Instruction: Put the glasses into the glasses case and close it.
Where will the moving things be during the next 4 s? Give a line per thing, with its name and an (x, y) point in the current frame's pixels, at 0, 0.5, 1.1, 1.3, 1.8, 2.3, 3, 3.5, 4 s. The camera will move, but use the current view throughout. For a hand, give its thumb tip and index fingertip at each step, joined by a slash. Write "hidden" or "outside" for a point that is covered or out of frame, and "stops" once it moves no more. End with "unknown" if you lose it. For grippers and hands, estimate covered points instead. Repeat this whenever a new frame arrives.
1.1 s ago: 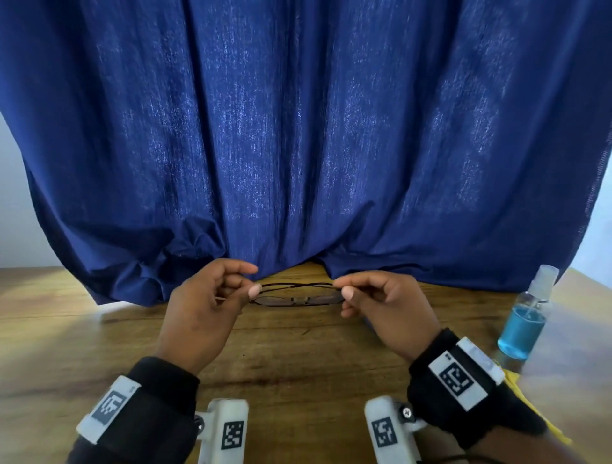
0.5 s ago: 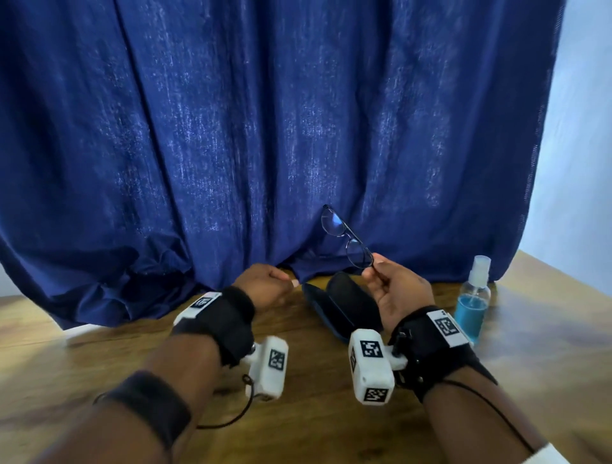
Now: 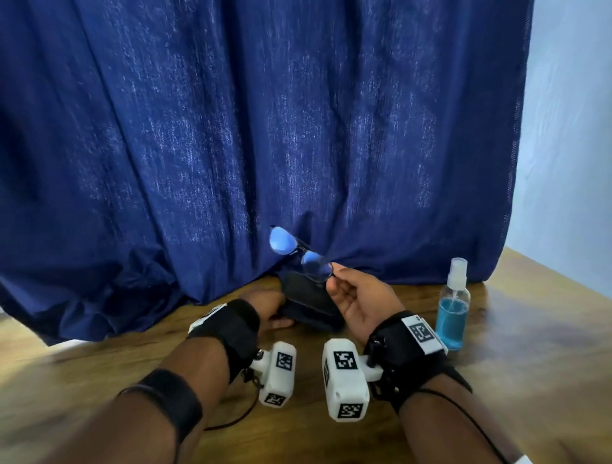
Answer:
thin black-framed eyeglasses: (302, 251) (255, 293) (250, 317) (262, 316) (247, 308) (229, 298) (227, 300) hidden hidden
dark hard glasses case: (309, 301) (239, 312) (227, 306) (235, 308) (233, 301) (211, 289) (211, 291) (219, 302) (237, 318)
left hand: (288, 302)/(293, 295) (221, 327)/(223, 306) (221, 331)/(205, 283) (228, 334)/(214, 287) (223, 331)/(218, 290) (211, 325)/(197, 277) (195, 320)/(195, 277) (210, 325)/(206, 298) (236, 339)/(228, 301)
right hand: (334, 269)/(330, 267) (296, 295)/(289, 294) (286, 304)/(291, 307) (298, 298)/(302, 312) (274, 277)/(279, 267) (282, 267)/(277, 262) (249, 331)/(276, 240) (258, 309)/(265, 276) (259, 335)/(250, 296)

